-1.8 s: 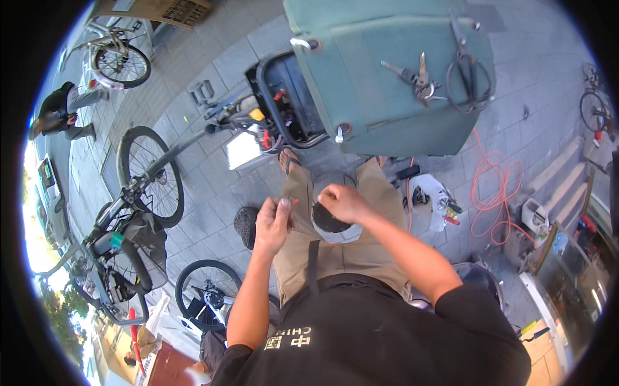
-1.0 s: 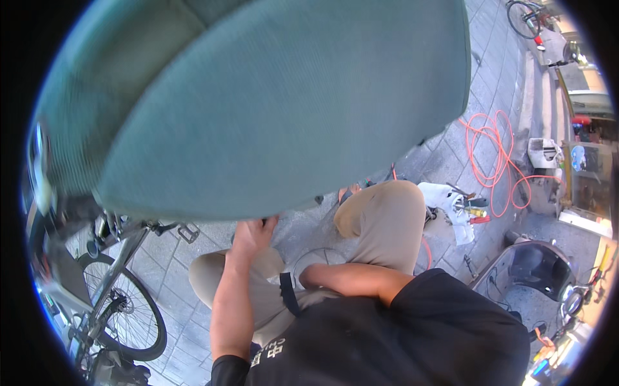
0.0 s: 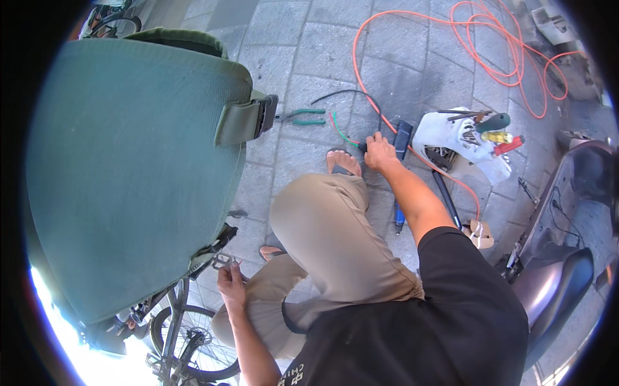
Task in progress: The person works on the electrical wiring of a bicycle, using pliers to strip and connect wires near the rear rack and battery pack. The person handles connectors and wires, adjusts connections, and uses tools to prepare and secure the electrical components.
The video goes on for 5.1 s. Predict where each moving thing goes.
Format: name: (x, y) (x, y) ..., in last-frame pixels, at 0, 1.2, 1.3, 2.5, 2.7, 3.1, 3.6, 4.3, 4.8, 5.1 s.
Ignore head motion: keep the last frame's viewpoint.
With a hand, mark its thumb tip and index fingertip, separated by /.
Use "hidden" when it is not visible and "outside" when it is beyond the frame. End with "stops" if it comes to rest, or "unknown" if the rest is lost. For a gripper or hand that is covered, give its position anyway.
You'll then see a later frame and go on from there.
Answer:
short red and black lead with yellow connector: (232, 263) (250, 340) (251, 341) (245, 364) (252, 359) (257, 356) hidden hidden hidden hidden
black power cable with angled plug: (368, 96) (261, 341) (256, 344) outside (275, 385) (271, 381) (278, 374) (287, 364) (294, 369) (317, 368)
black socket with red and green wires: (346, 138) (221, 287) (216, 289) (264, 355) (272, 351) (280, 354) (289, 348) (297, 339) (305, 341) (294, 329)
left hand: (234, 262)/(238, 270) (245, 343)/(252, 339) (247, 344)/(254, 340) (246, 370)/(247, 360) (256, 366)/(258, 357) (260, 361)/(267, 354) (260, 348)/(268, 342) (270, 336)/(280, 330) (277, 347)/(287, 342) (265, 336)/(276, 333)
right hand: (369, 153)/(371, 141) (264, 326)/(237, 315) (257, 329)/(232, 316) (276, 374)/(241, 367) (284, 372)/(251, 360) (286, 376)/(258, 358) (291, 374)/(271, 347) (298, 366)/(281, 341) (307, 370)/(291, 342) (300, 359)/(292, 331)

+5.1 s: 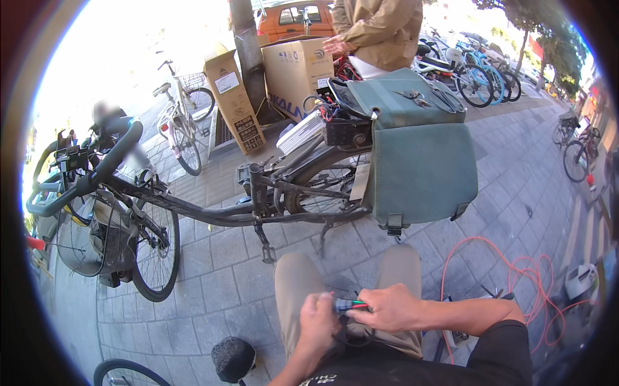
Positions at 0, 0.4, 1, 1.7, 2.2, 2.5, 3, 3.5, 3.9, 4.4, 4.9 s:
short red and black lead with yellow connector: hidden hidden (286, 294) (296, 294) (286, 289) (259, 269) hidden hidden hidden (254, 192) (258, 192)
black power cable with angled plug: (352, 340) (347, 313) (330, 334) (342, 329) (334, 330) (316, 318) (287, 263) (306, 249) (306, 257) (300, 258) (301, 255)
black socket with red and green wires: (359, 305) (357, 310) (379, 299) (397, 98) (400, 101) (392, 96) stops
left hand: (324, 293)/(330, 301) (337, 297)/(338, 303) (288, 293)/(292, 299) (290, 295)/(297, 299) (279, 292)/(287, 294) (256, 274)/(265, 273) (195, 242)/(205, 238) (199, 219)/(205, 214) (226, 209)/(230, 209) (250, 195)/(255, 195) (252, 195)/(260, 194)
right hand: (352, 320)/(365, 301) (344, 326)/(350, 301) (363, 304)/(373, 286) (367, 76)/(370, 72) (369, 75)/(383, 92) (308, 254)/(310, 246) (329, 266)/(326, 267) (356, 246)/(354, 247) (350, 261)/(348, 258) (321, 276)/(329, 274) (315, 265)/(325, 265)

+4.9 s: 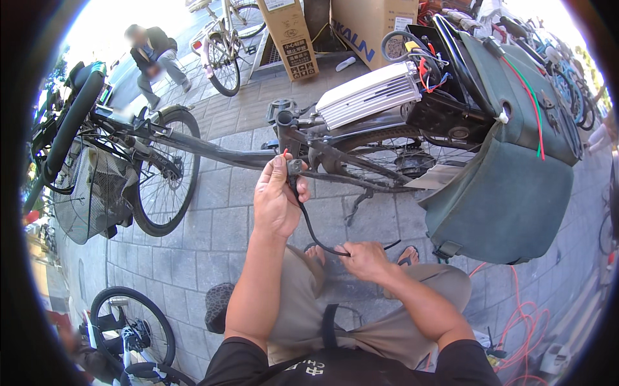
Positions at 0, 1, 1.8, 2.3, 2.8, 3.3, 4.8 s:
short red and black lead with yellow connector: (284, 154) (285, 158) (268, 160) (278, 162) (284, 163) (290, 166) (358, 217)
black power cable with angled plug: (324, 247) (326, 251) (328, 246) (326, 252) (326, 254) (326, 256) (361, 272)
left hand: (274, 158)/(287, 157) (274, 162)/(288, 162) (264, 162)/(275, 163) (270, 164)/(283, 166) (274, 167)/(289, 168) (278, 168)/(293, 172) (359, 225)/(361, 226)
right hand: (338, 253)/(349, 254) (341, 258)/(349, 254) (347, 260)/(353, 252) (342, 260)/(350, 257) (343, 260)/(350, 259) (337, 267)/(343, 260) (391, 202)/(384, 190)

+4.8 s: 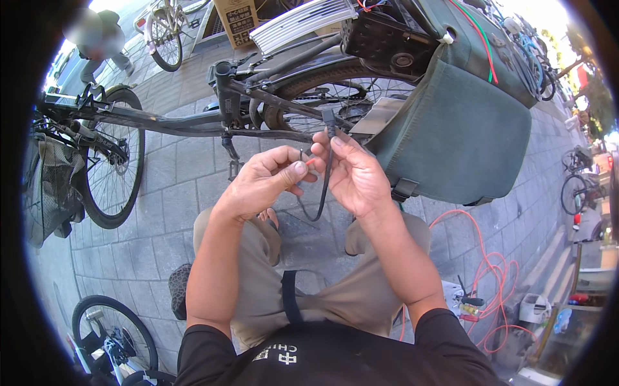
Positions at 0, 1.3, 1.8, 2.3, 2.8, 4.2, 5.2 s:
short red and black lead with yellow connector: (304, 158) (284, 186) (297, 229) (292, 191) (293, 191) (293, 192) (293, 182)
black power cable with angled plug: (314, 218) (377, 184) (372, 201) (368, 183) stops
left hand: (305, 166)/(309, 169) (276, 186)/(280, 192) (294, 229)/(297, 229) (290, 192)/(288, 199) (291, 193)/(287, 197) (292, 195)/(289, 195) (292, 189)/(292, 184)
right hand: (339, 139)/(329, 129) (437, 143)/(443, 115) (425, 141)/(429, 118) (418, 142)/(429, 120) (414, 142)/(430, 117) (415, 141)/(413, 132) (409, 147)/(412, 131)

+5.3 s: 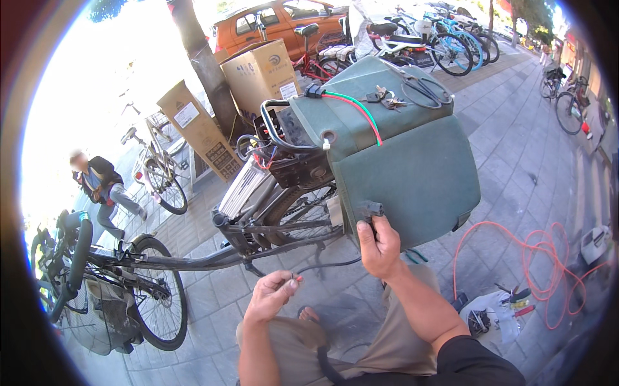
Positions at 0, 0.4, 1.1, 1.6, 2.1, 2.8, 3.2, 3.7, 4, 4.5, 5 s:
short red and black lead with yellow connector: (297, 279) (299, 251) (297, 257) (296, 258) (299, 252) (296, 255) (293, 255) (294, 255) (293, 271) (312, 298) (330, 322)
black power cable with angled plug: (343, 263) (351, 245) (344, 247) (347, 247) (348, 242) (354, 251) (353, 252) (356, 251) (358, 257) (367, 280) (372, 296)
left hand: (296, 283)/(297, 279) (294, 256)/(303, 253) (290, 254)/(298, 249) (291, 257)/(298, 254) (297, 256)/(304, 254) (288, 251)/(296, 253) (283, 251)/(293, 251) (281, 251)/(293, 251) (286, 263)/(295, 262) (310, 293)/(311, 299) (331, 322)/(329, 323)
right hand: (363, 224)/(361, 212) (378, 217)/(377, 205) (374, 219)/(372, 213) (367, 223)/(365, 214) (370, 223)/(368, 210) (394, 224)/(392, 206) (391, 222)/(386, 208) (391, 223)/(387, 207) (388, 223)/(386, 204) (390, 221)/(388, 203) (378, 226)/(376, 218)

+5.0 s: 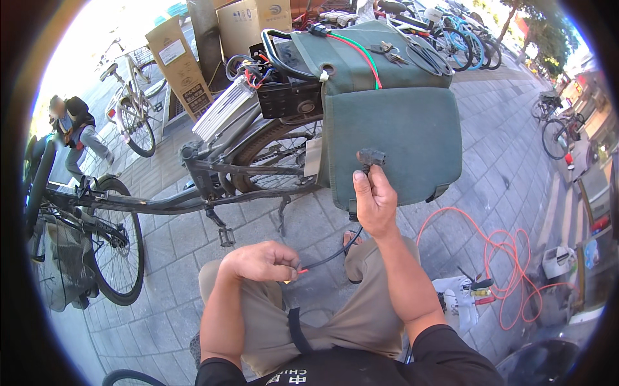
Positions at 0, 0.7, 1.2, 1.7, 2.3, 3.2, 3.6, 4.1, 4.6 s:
short red and black lead with yellow connector: (293, 277) (289, 266) (174, 55) (251, 39) (263, 65) (255, 69) (252, 73) (254, 73) (258, 74)
black power cable with angled plug: (341, 251) (354, 206) (274, 6) (304, 44) (304, 56) (262, 35) (262, 43) (280, 47) (277, 54)
left hand: (293, 277)/(291, 278) (288, 261)/(294, 263) (161, 51)/(180, 54) (243, 35)/(253, 39) (261, 65)/(268, 65) (249, 68)/(257, 72) (249, 70)/(256, 76) stops
right hand: (358, 175)/(355, 168) (382, 76)/(357, 72) outside (302, 18)/(316, 22) (313, 33)/(322, 39) (257, 16)/(274, 17) (273, 26)/(277, 30) (289, 34)/(292, 37) (276, 45)/(282, 52)

